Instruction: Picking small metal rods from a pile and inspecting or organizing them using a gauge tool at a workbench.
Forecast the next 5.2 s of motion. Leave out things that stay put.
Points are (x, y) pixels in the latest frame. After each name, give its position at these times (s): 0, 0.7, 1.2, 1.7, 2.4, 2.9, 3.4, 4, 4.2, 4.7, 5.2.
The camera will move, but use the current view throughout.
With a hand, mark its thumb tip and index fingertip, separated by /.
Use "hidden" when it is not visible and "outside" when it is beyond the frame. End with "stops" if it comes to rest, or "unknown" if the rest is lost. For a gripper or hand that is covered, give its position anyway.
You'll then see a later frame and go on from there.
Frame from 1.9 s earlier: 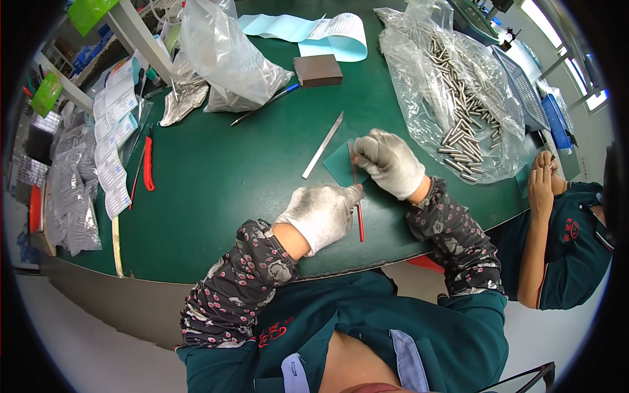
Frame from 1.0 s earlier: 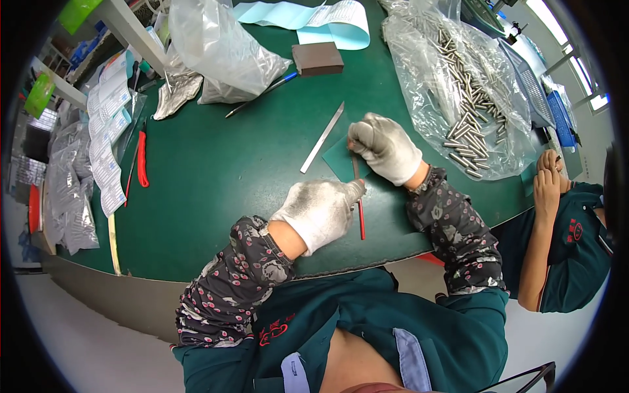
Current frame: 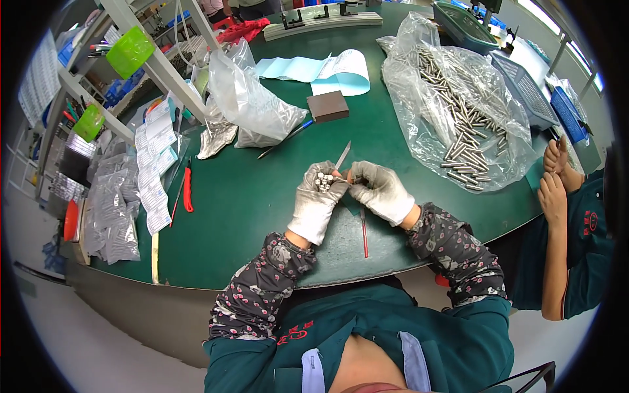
bundle of small metal rods: (323, 182) (325, 206) (323, 206) (321, 208) (306, 182) (318, 185) (303, 177) (311, 180) (308, 177) (311, 173) (315, 176)
brown sanding block: (327, 106) (327, 106) (327, 106) (327, 106) (327, 106) (327, 106) (327, 106) (332, 111) (335, 111) (336, 114) (338, 139)
left hand: (343, 180)/(336, 170) (321, 174)/(334, 166) (327, 181)/(339, 174) (333, 185)/(338, 175) (331, 190)/(326, 168) (330, 195)/(326, 170) (319, 180)/(314, 167) (325, 185)/(319, 171) (323, 184)/(318, 166) (325, 183)/(319, 163) (328, 186)/(329, 168)
right hand: (354, 191)/(350, 183) (324, 221)/(309, 170) (320, 216)/(312, 171) (325, 220)/(313, 175) (324, 203)/(323, 158) (330, 192)/(331, 178) (341, 127)/(333, 97) (339, 132)/(335, 108) (342, 131)/(341, 105) (337, 130)/(335, 106) (340, 165)/(327, 147)

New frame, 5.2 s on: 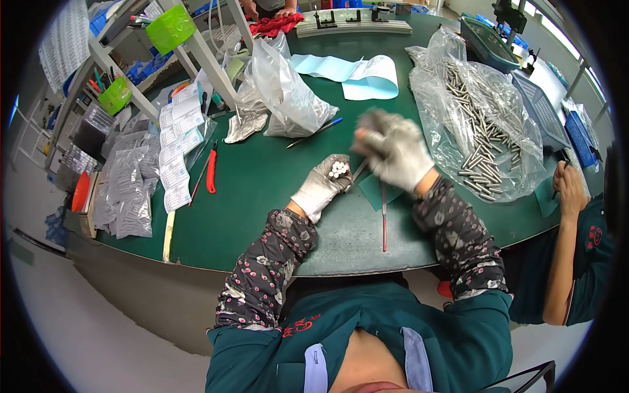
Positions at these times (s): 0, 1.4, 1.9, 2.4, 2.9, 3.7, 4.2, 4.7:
bundle of small metal rods: (338, 170) (330, 176) (334, 175) (364, 162) (372, 161) (369, 169) (368, 164) (341, 155)
brown sanding block: (368, 136) (389, 143) (400, 149) stops
left hand: (349, 181)/(352, 164) (344, 183)/(342, 168) (344, 174)/(342, 146) (364, 175)/(359, 143) (346, 153)/(344, 144) (378, 188)/(365, 132) (384, 172)/(379, 143) (362, 161)/(360, 145)
right hand: (367, 160)/(356, 142) (387, 160)/(388, 137) (322, 192)/(341, 158) (374, 138)/(367, 144) (375, 142)/(369, 154) (367, 146)/(360, 154) (369, 150)/(359, 149) (359, 155)/(367, 148)

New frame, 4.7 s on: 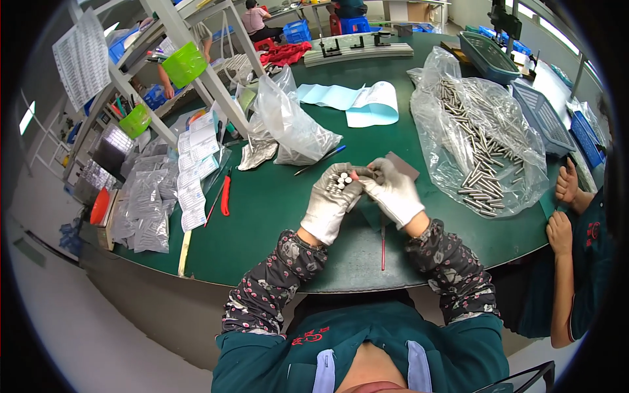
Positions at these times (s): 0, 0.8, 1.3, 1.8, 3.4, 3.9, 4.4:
bundle of small metal rods: (342, 181) (314, 190) (267, 111) hidden hidden hidden hidden
brown sanding block: (400, 169) (382, 158) (398, 159) (398, 159) hidden hidden hidden
left hand: (361, 185)/(359, 171) (329, 195)/(324, 185) (266, 121)/(265, 113) (283, 110)/(286, 103) (409, 170)/(424, 148) (435, 149)/(443, 146) (419, 164)/(421, 155)
right hand: (359, 180)/(368, 173) (383, 177)/(383, 151) (378, 182)/(379, 165) (425, 202)/(426, 190) (471, 160)/(473, 149) (455, 163)/(443, 160) (449, 96)/(447, 94)

